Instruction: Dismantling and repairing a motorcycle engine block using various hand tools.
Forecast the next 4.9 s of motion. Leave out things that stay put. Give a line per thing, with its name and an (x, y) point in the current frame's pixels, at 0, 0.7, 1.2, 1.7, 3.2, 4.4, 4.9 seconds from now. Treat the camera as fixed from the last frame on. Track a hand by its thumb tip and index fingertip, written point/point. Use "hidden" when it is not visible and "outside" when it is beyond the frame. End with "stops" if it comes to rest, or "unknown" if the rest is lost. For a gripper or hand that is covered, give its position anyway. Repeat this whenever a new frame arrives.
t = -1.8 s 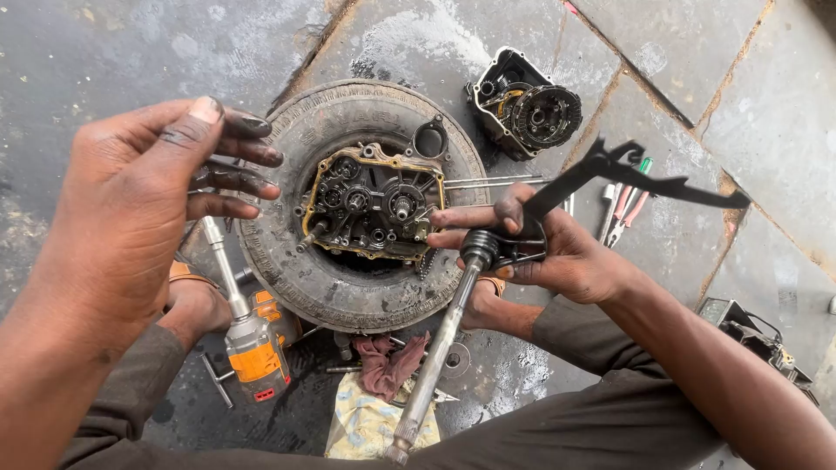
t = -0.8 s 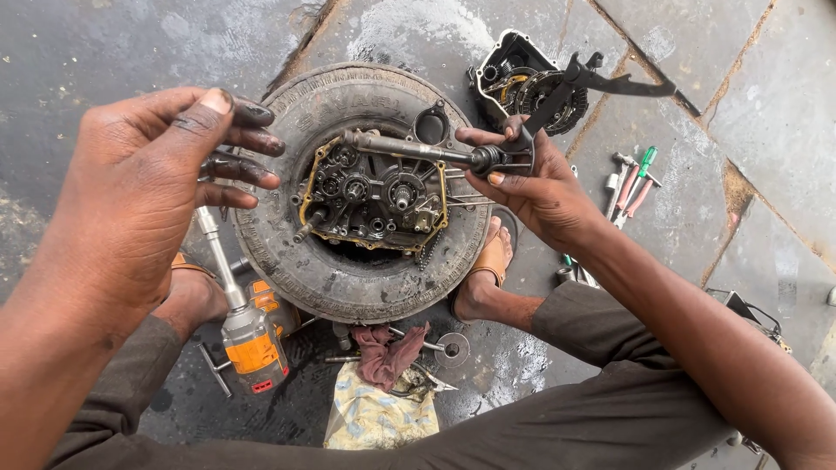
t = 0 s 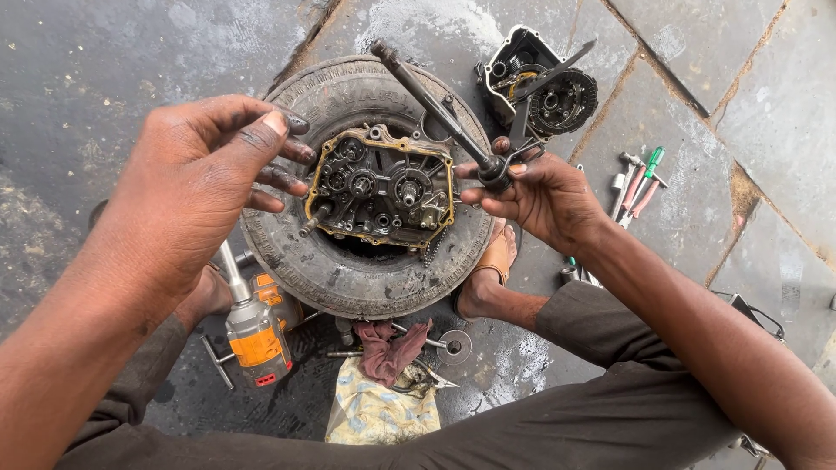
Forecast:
gear shift shaft with black lever arm: (491, 170) (573, 68) (545, 72) (528, 52) (516, 71) (510, 55) (510, 55)
maroon rag: (391, 350) (391, 350) (391, 350) (391, 350) (391, 350) (379, 317) (335, 246)
left hand: (277, 125)/(298, 138) (295, 150)/(298, 162) (307, 174)/(299, 173) (295, 176)/(288, 175) (306, 166)/(299, 168) (266, 143)/(262, 159) (318, 194)/(328, 219)
right hand: (516, 172)/(500, 149) (572, 63)/(580, 52) (567, 66)/(547, 61) (551, 51)/(540, 38) (522, 42)/(525, 43) (364, 295)/(351, 284) (304, 291)/(298, 229)

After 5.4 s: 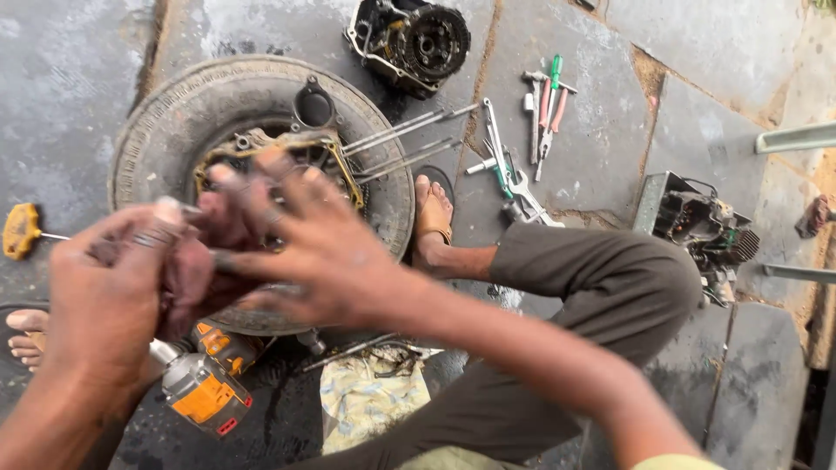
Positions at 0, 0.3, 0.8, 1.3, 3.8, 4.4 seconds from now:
maroon rag: (193, 255) (92, 208) outside (11, 238) (155, 327) (253, 419)
pink-handled pliers: (546, 133) (546, 133) (557, 140) (543, 149) hidden (248, 353)
left hand: (165, 212)/(193, 236) (17, 181)/(49, 201) outside outside (233, 314)/(244, 305) (231, 319)/(247, 352)
right hand: (257, 284)/(240, 236) (560, 69)/(560, 66) (542, 160)/(562, 160) (532, 155)/(536, 168) (258, 372)/(264, 336) (247, 417)/(248, 354)

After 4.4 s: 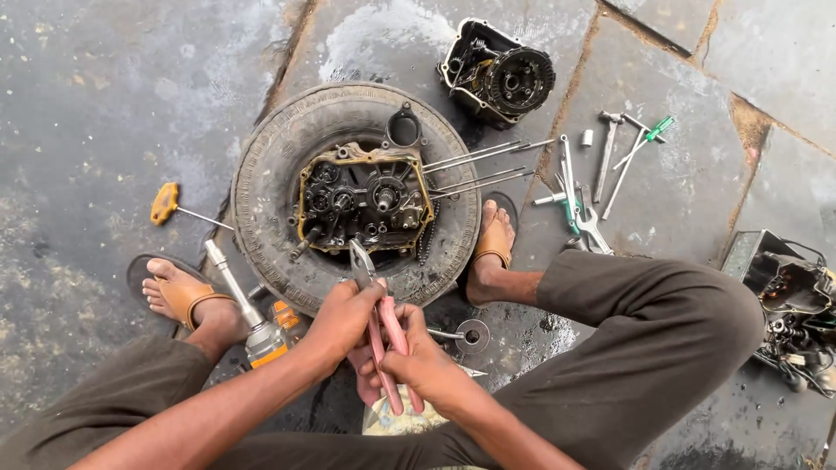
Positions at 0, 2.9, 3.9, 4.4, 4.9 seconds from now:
maroon rag: (366, 372) (369, 302) stops
pink-handled pliers: (379, 313) hidden (378, 196) (372, 180) (353, 162)
metal tray of engine parts: (781, 303) (610, 206) (579, 157) stops
left hand: (381, 280)/(386, 309) (363, 79)/(367, 90) (338, 176)/(362, 193) (324, 179)/(321, 148) (326, 184)/(329, 155)
right hand: (383, 359)/(384, 312) (531, 205)/(543, 203) (399, 230)/(401, 225) (399, 204)/(381, 205) (383, 179)/(361, 186)

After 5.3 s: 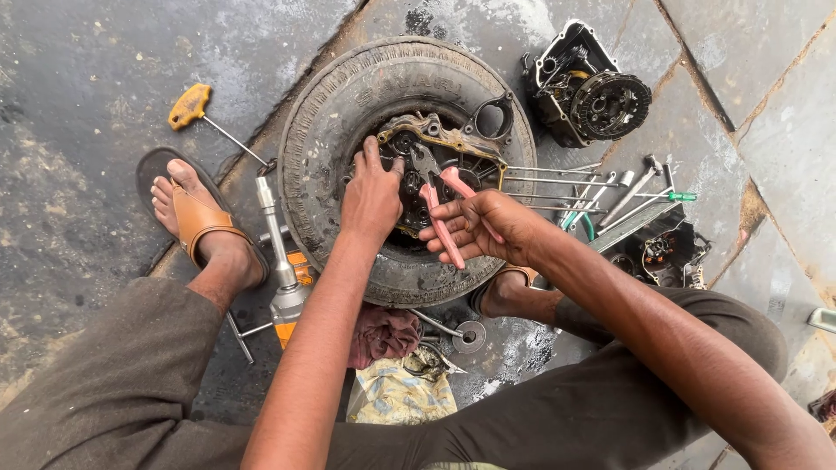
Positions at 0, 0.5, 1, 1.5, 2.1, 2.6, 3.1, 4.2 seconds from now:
pink-handled pliers: (438, 187) (428, 172) (424, 175) (422, 177) (420, 178) (426, 184) (413, 182) (409, 180)
right hand: (469, 226)/(435, 215) (448, 194)/(422, 187) (443, 209)/(416, 187) (454, 204)/(418, 203) (448, 211)/(419, 200) (425, 203)/(421, 200) (443, 220)/(406, 204) (431, 215)/(397, 196)

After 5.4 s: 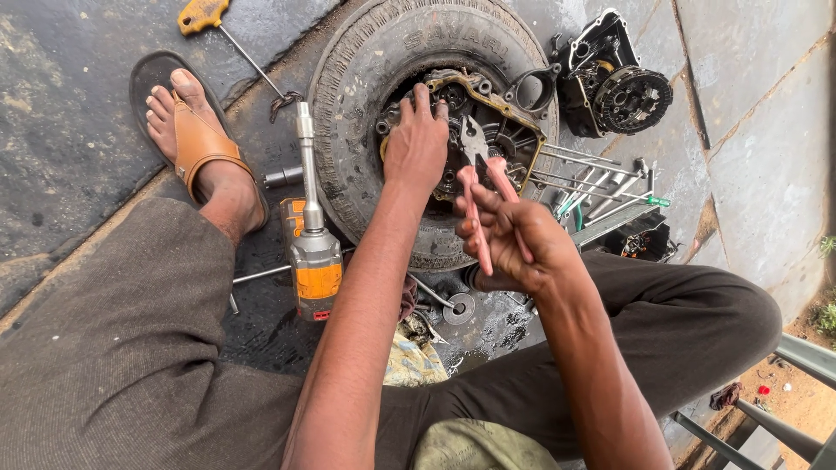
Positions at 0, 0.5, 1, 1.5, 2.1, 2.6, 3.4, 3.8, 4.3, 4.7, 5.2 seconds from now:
pink-handled pliers: (481, 167) (494, 220) (505, 237) (493, 240) (536, 216) (515, 222) (533, 203) (530, 205) (515, 185) (476, 161) (465, 146)
left hand: (429, 126)/(436, 99) (443, 100)/(467, 96) (462, 100)/(514, 129) (505, 118)/(518, 131) (498, 125)/(517, 138) (470, 105)/(484, 126) (437, 115)/(450, 107) (439, 145)/(434, 121) (470, 170)/(433, 108) (461, 166)/(436, 123) (456, 162)/(443, 155)
right hand: (486, 203)/(462, 180) (512, 286)/(493, 260) (542, 306)/(488, 279) (527, 306)/(493, 264) (604, 276)/(520, 251) (567, 281)/(514, 235) (556, 258)/(527, 228) (550, 255)/(521, 228) (549, 254)/(500, 214) (506, 217)/(463, 187) (493, 193)/(451, 163)

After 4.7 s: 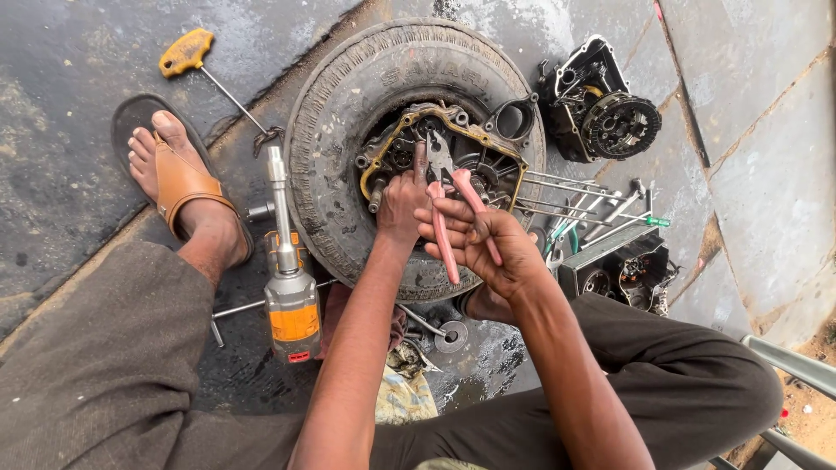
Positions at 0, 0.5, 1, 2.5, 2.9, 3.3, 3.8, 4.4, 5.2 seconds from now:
pink-handled pliers: (448, 180) (436, 165) (432, 157) (483, 308) (483, 305) (489, 308) (492, 310) (505, 317) (517, 293)
left hand: (441, 182)/(414, 142) (435, 179)/(423, 172) (437, 178)/(424, 166) (408, 192)/(434, 188) (432, 186)/(471, 186) (432, 177)/(472, 183) (422, 164)/(457, 176) (442, 157)/(475, 196) (429, 170)/(452, 201)
right hand: (478, 235)/(437, 205) (464, 212)/(424, 182) (452, 190)/(431, 159) (522, 385)/(487, 338) (536, 369)/(475, 324) (556, 382)/(480, 324) (552, 370)/(492, 338) (576, 393)/(505, 331) (567, 366)/(505, 317)

